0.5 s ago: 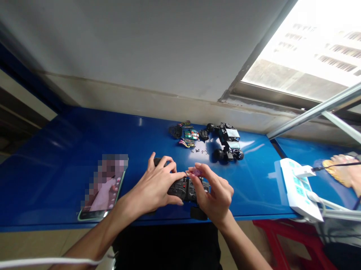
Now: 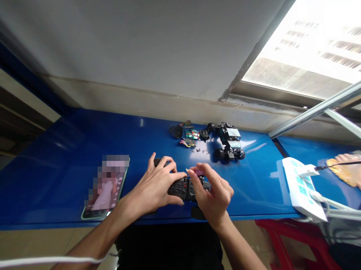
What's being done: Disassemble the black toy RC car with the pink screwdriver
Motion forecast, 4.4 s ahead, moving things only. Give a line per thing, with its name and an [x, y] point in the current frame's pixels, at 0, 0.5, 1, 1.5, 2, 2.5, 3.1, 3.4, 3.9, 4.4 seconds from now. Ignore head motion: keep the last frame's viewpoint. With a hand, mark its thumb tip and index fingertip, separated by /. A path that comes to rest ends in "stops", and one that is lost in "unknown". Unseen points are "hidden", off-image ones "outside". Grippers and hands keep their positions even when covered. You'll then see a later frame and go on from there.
right hand: [192, 171]/[194, 164] [193, 175]/[187, 165] [191, 170]/[201, 160] [193, 174]/[197, 161] [188, 165]/[188, 166] [190, 165]/[191, 156] [196, 173]/[200, 163] [199, 174]/[198, 165] [196, 173]/[195, 163] [189, 169]/[192, 161]

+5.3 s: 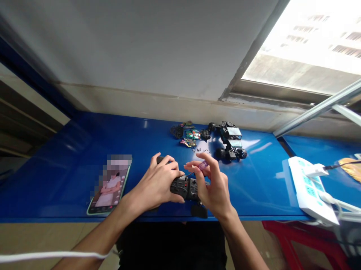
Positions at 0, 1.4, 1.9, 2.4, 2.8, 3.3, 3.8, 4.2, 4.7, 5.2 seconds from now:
pink screwdriver: [201, 167] [193, 173] [192, 172] [193, 172] [194, 171] [199, 169] [194, 171] [193, 173] stops
right hand: [196, 169]/[195, 155] [196, 166]/[184, 158] [195, 167]/[185, 158] [196, 165]/[187, 157] [194, 164]/[188, 159] [193, 167]/[192, 164] [194, 171]/[189, 166] [197, 170]/[185, 160] stops

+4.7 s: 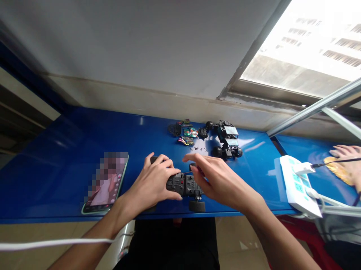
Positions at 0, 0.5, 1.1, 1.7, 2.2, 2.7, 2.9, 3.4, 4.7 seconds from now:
pink screwdriver: [191, 172] [191, 171] [191, 171] [192, 170] [194, 170] [195, 170] [188, 171] [190, 172] [210, 171]
left hand: [181, 199]/[181, 176] [180, 198]/[180, 176] [179, 198]/[181, 177] [179, 198]/[181, 176] [179, 199]/[181, 176] [181, 199]/[181, 176] [180, 200]/[181, 177] [180, 202]/[180, 176] [178, 173]/[180, 177]
right hand: [195, 168]/[184, 161] [194, 166]/[183, 160] [195, 168]/[181, 160] [196, 169]/[183, 162] [196, 169]/[183, 161] [194, 170]/[185, 163] [192, 170]/[190, 168] [192, 168]/[186, 163] [204, 170]/[196, 159]

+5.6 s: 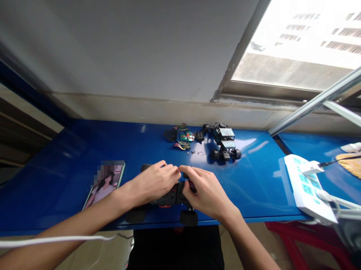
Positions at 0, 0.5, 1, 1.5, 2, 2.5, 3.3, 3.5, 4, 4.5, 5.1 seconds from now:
pink screwdriver: [190, 182] [197, 177] [220, 156] [218, 158] [216, 159] [216, 159] [210, 157] [208, 158] [209, 165] [193, 178] [192, 179]
black RC car chassis: [165, 196] [166, 193] [166, 193] [166, 193] [166, 193] [166, 193] [166, 192] [166, 192] [172, 180] [163, 174] [165, 171]
car body shell with orange roll cage: hidden hidden hidden hidden hidden hidden hidden hidden hidden [175, 167] [183, 166]
left hand: [171, 180]/[172, 181] [177, 169]/[175, 172] [185, 154]/[183, 155] [188, 153]/[186, 155] [184, 153]/[187, 156] [182, 154]/[184, 158] [174, 200]/[176, 182] [169, 210]/[173, 187] [178, 191]/[175, 181] [164, 155]/[173, 163] [174, 159]/[178, 158]
right hand: [189, 183]/[178, 172] [194, 179]/[184, 163] [215, 154]/[216, 144] [213, 155]/[213, 146] [211, 156]/[211, 147] [210, 157]/[211, 148] [210, 152]/[210, 149] [209, 152]/[209, 150] [210, 165]/[212, 161] [191, 177]/[190, 180] [177, 176]/[185, 151]

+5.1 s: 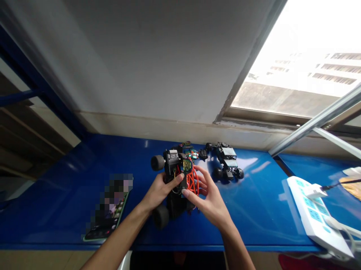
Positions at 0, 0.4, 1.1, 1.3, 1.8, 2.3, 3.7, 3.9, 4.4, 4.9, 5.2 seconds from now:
black RC car chassis: [172, 187] [168, 194] [169, 198] [170, 200] [173, 198] [169, 197] [169, 197] [169, 197] [169, 197] [169, 197] [170, 207]
car body shell with orange roll cage: [191, 182] [208, 181] [217, 180] [217, 182] [208, 176] [183, 160] [165, 143] [165, 142] [160, 139] [166, 149] [171, 164]
left hand: [184, 175]/[186, 175] [181, 187]/[181, 178] [190, 219]/[174, 200] [194, 216]/[177, 201] [196, 201]/[181, 192] [176, 142]/[178, 142] [156, 148]/[162, 137] [157, 148]/[163, 137] [160, 146]/[163, 135] [166, 145]/[171, 149] [172, 164]/[173, 159]
right hand: [186, 192]/[193, 168] [211, 177]/[212, 166] [221, 178]/[222, 169] [221, 180]/[221, 169] [214, 176]/[213, 162] [188, 171]/[187, 150] [175, 147]/[169, 134] [177, 147]/[170, 135] [183, 141]/[182, 133] [174, 202]/[171, 181] [177, 222]/[168, 201]

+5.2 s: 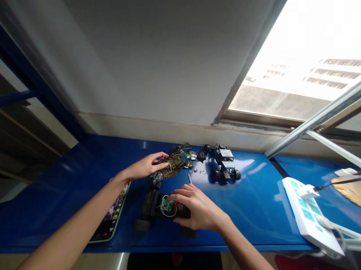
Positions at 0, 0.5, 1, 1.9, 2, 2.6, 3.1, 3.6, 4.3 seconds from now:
pink screwdriver: [190, 181] [190, 181] [203, 197] [212, 174] [210, 171] [213, 158] [207, 168] [203, 169] [197, 179]
black RC car chassis: [169, 208] [180, 225] stops
car body shell with orange roll cage: [170, 165] [174, 177] [180, 186] stops
left hand: [171, 165]/[172, 160] [177, 172]/[178, 170] [182, 181]/[183, 179] [181, 179]/[183, 176] [180, 178]/[183, 176] [189, 200]/[194, 179] [182, 194]/[191, 176] [192, 195]/[190, 178] [190, 194]/[190, 180]
right hand: [175, 223]/[166, 202] [202, 195]/[200, 196] [207, 201]/[201, 194] [212, 176]/[208, 170] [208, 170]/[208, 165] [209, 156]/[216, 151] [201, 166]/[205, 163] [195, 170]/[197, 165] [200, 173]/[189, 158]

